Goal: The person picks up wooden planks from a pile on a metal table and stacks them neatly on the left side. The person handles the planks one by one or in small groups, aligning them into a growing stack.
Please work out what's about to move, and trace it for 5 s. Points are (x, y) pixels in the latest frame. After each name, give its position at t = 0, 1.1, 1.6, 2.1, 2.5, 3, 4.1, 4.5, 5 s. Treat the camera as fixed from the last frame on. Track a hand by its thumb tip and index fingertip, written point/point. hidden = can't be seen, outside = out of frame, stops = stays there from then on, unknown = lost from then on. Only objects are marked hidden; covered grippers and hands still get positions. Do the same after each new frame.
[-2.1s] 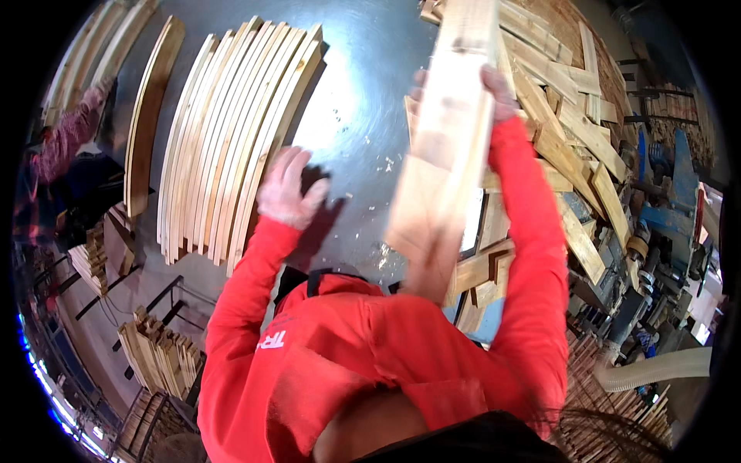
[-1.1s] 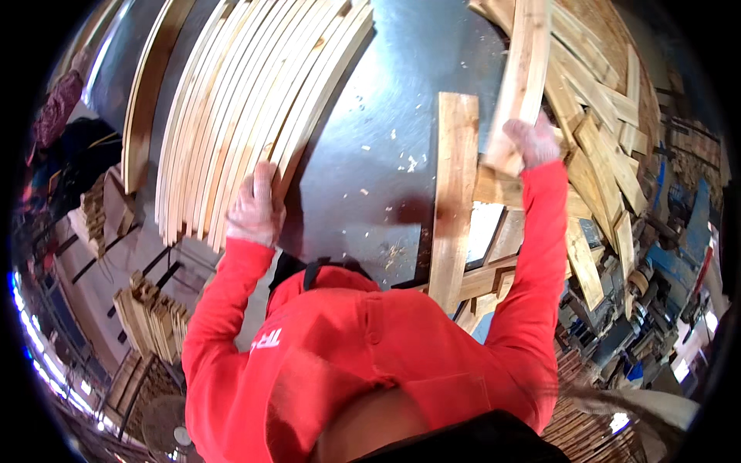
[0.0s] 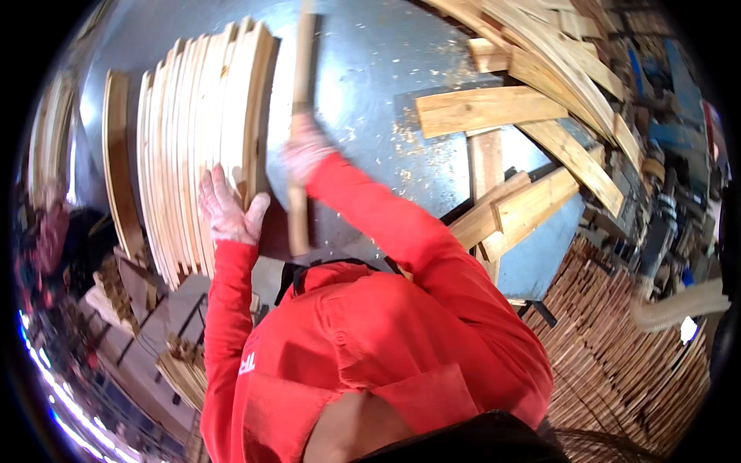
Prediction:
pale wooden plank: (301, 127) (252, 123) (252, 123) hidden hidden hidden hidden hidden hidden
wide pale wooden plank: hidden (434, 93) (268, 130) (193, 120) stops
tan wooden plank: hidden (482, 16) (419, 1) (546, 109) (539, 294) (474, 329) hidden hidden hidden
bunch of tan wooden planks: hidden hidden hidden hidden hidden (469, 58) (474, 89) (363, 184) (314, 105)
pinkish wooden planks: hidden hidden hidden hidden hidden hidden hidden (535, 57) (502, 53)
left hand: (266, 196)/(218, 167) (427, 151)/(418, 134) (271, 203)/(246, 191) (260, 202)/(227, 178) (212, 176)/(184, 145) (194, 160)/(160, 134) (472, 166)/(486, 116) (305, 320)/(305, 275) (288, 167)/(304, 165)
right hand: (290, 146)/(295, 127) (442, 133)/(448, 123) (471, 50)/(498, 16) (521, 158)/(507, 129) (498, 304)/(507, 297) (447, 324)/(448, 327) (529, 303)/(545, 295) (528, 81)/(563, 51) (535, 99)/(532, 76)

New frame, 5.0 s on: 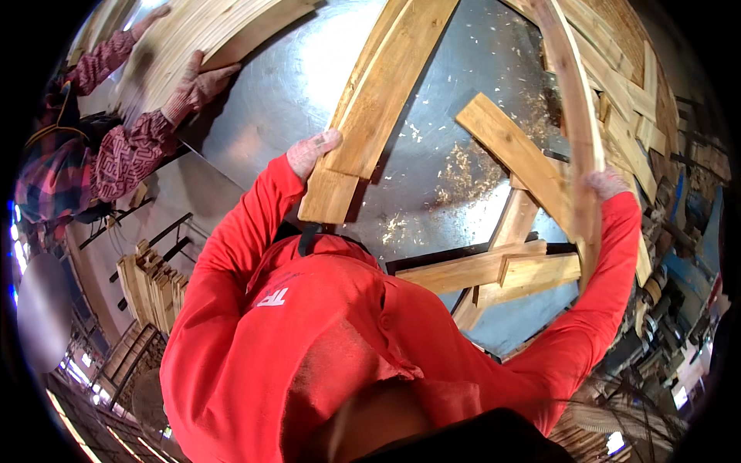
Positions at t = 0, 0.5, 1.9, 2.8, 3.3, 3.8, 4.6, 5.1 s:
bunch of tan wooden planks: (382, 87) (325, 85) (284, 68) (289, 98) (248, 105) (234, 65) (233, 55) (233, 55)
pinkish wooden planks: (575, 127) (441, 100) hidden hidden hidden hidden hidden hidden
yellowish wooden plank: hidden hidden hidden (399, 121) (310, 111) (241, 67) hidden hidden
orange-brown wooden plank: hidden hidden (553, 195) (334, 119) (327, 145) (349, 115) (425, 153) (321, 68)
wide pale wooden plank: hidden hidden hidden hidden hidden hidden (627, 203) (583, 184)
left hand: (338, 136)/(352, 141) (294, 97)/(307, 99) (281, 112)/(252, 76) (270, 120)/(265, 99) (246, 130)/(225, 95) (211, 122)/(189, 92) (340, 194)/(344, 176) (281, 135)/(265, 104)
right hand: (584, 183)/(590, 160) (429, 105)/(428, 103) (483, 145)/(521, 105) (397, 71)/(414, 79) (335, 41)/(348, 47) (329, 112)/(385, 87) (537, 187)/(577, 147) (564, 196)/(585, 177)

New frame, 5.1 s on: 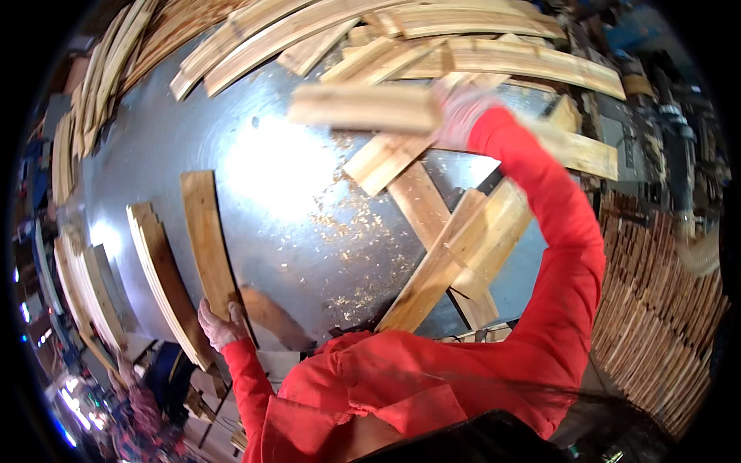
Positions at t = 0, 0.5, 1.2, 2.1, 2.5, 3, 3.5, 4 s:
orange-brown wooden plank: (208, 249) (215, 263) stops
wide pale wooden plank: (423, 112) (328, 182) (279, 243) (286, 249) (289, 228) (265, 241) (224, 286) (174, 324)
tan wooden plank: (399, 150) (399, 150) (300, 140) (312, 223) (306, 218) (286, 222) (264, 250) (193, 297)
yellowish wooden plank: hidden hidden hidden (514, 160) (542, 175) (383, 137) (281, 182) (243, 294)
left hand: (228, 305)/(201, 299) (341, 233)/(335, 222) (284, 252)/(275, 246) (302, 256)/(289, 240) (316, 275)/(277, 253) (286, 277)/(255, 259) (269, 306)/(245, 286) (194, 312)/(175, 306)
right hand: (439, 134)/(444, 91) (485, 74)/(489, 25) (344, 165)/(312, 105) (306, 148)/(318, 129) (502, 151)/(531, 131) (386, 182)/(423, 135) (360, 199)/(335, 137) (254, 277)/(241, 284)

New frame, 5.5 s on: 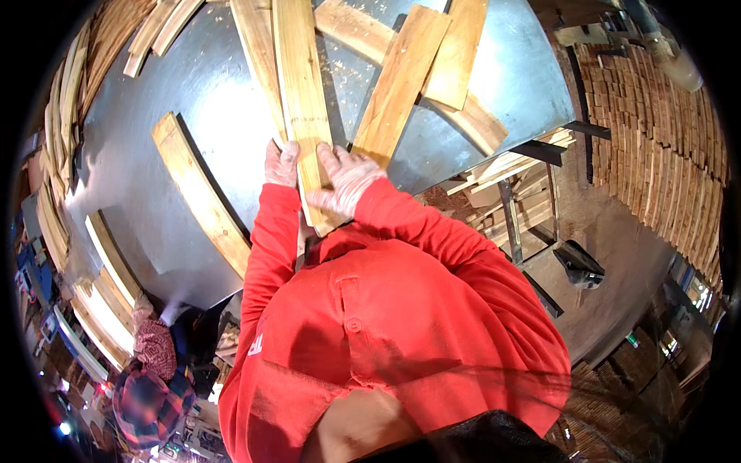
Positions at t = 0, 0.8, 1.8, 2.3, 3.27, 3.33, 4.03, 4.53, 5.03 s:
bunch of pale wooden planks: (295, 93) (270, 130) (278, 116) (245, 161) (265, 125) (252, 140) (168, 242) (155, 242) (162, 280)
orange-brown wooden plank: (399, 87) (285, 132) hidden hidden hidden hidden hidden hidden hidden
pinkish wooden plank: (382, 49) (382, 49) (300, 95) (285, 137) hidden hidden hidden hidden hidden
wide knotty wooden plank: hidden hidden hidden hidden (236, 171) (220, 195) (197, 192) stops
pale knotty wooden plank: hidden hidden hidden hidden outside outside outside outside (252, 134)
left hand: (292, 142)/(290, 134) (281, 191)/(237, 170) (313, 192)/(251, 173) (236, 195)/(256, 170) (223, 212)/(227, 188) (205, 235)/(205, 210) (190, 265)/(178, 269) (194, 287)/(169, 291) (262, 176)/(271, 163)
right hand: (314, 191)/(328, 143) (283, 151)/(302, 117) (313, 90)/(323, 103) (261, 168)/(263, 132) (291, 181)/(297, 124) (270, 190)/(278, 129) (187, 258)/(190, 224) (227, 72)/(257, 17) (287, 145)/(306, 90)

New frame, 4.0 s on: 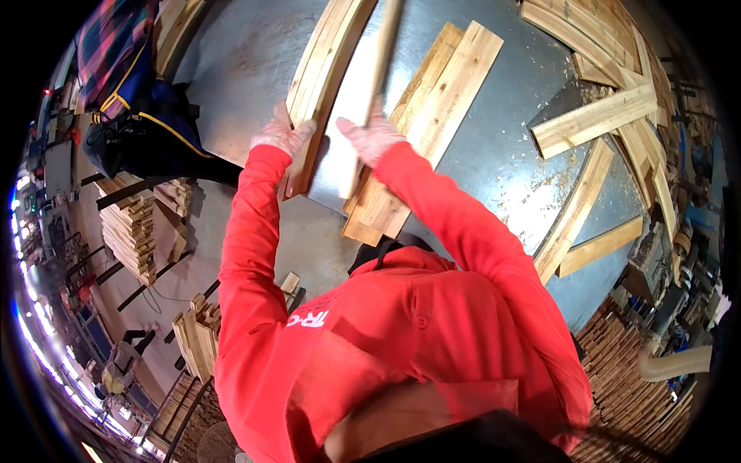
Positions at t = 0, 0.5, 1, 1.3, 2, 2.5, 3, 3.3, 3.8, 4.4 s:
yellowish wooden plank: (415, 98) (415, 98) (415, 98) (415, 98) (415, 98) (415, 98) (428, 129) (447, 159) (432, 121) (384, 124)
bunch of pale wooden planks: (322, 81) (305, 61) (291, 100) stops
wide knotty wooden plank: (440, 116) (440, 116) (440, 116) (440, 116) (440, 116) (440, 116) (437, 140) (454, 163) (440, 125) (394, 128)
pale knotty wooden plank: (593, 119) (603, 110) (494, 146) (471, 142) (507, 166) (507, 166) (507, 166) (507, 166) (507, 166) (494, 161)
streaked tan wooden plank: (575, 208) (575, 208) (575, 208) (562, 220) (575, 215) (448, 159) (449, 147) (459, 173) (446, 127) (403, 132)
golden wooden plank: (602, 245) (602, 245) (602, 245) (602, 245) (602, 245) (594, 258) (511, 187) (470, 169) (457, 126) (414, 136)
left hand: (310, 126)/(280, 106) (278, 142)/(249, 110) (476, 180)/(476, 174) (449, 186)/(444, 173) (554, 241)/(542, 212) (436, 179)/(412, 151) (430, 176)/(393, 122) (459, 206)/(414, 152) (436, 179)/(418, 124) (390, 160)/(361, 105)
right hand: (339, 125)/(369, 106) (539, 104)/(586, 121) (516, 195)/(551, 186) (543, 235)/(575, 235) (594, 210)/(625, 210) (567, 279)/(592, 279) (553, 154)/(537, 143) (491, 113)/(480, 89) (434, 133)/(458, 123) (469, 175)/(512, 160)

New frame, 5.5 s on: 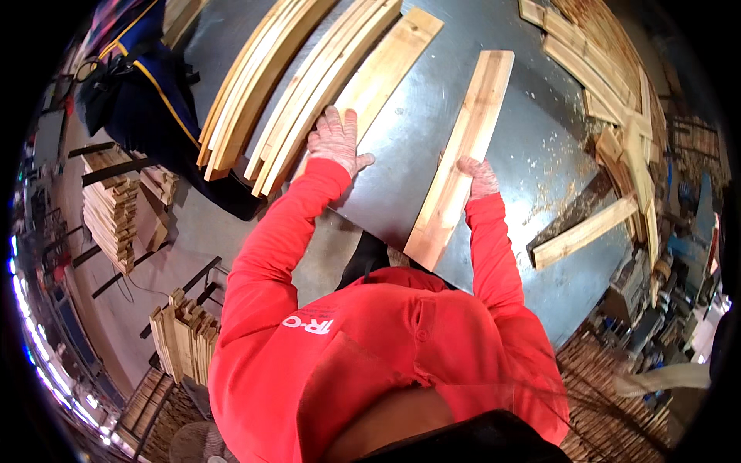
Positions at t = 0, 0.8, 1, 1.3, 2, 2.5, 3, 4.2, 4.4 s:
bunch of pale wooden planks: (315, 87) (344, 85) (391, 101) (392, 94) (348, 80) (322, 78) (361, 90) (383, 92) (403, 74)
pale knotty wooden plank: (463, 156) (361, 82) (418, 107) (409, 102) hidden hidden hidden hidden hidden
tan wooden plank: hidden hidden hidden (593, 176) (544, 152) (566, 169) (408, 126) (407, 88) (431, 76)
left hand: (368, 154)/(351, 112) (338, 147)/(305, 103) (327, 125)/(348, 125) (374, 127)/(342, 108) (408, 141)/(391, 89) (315, 132)/(271, 91) (367, 137)/(316, 96) (375, 152)/(346, 102) (374, 154)/(346, 102)
right hand: (458, 159)/(451, 150) (373, 122)/(374, 117) (390, 131)/(386, 119) (374, 139)/(391, 121) (575, 156)/(578, 169) (564, 193)/(569, 179) (397, 125)/(405, 128) (365, 7)/outside (527, 80)/(542, 59)

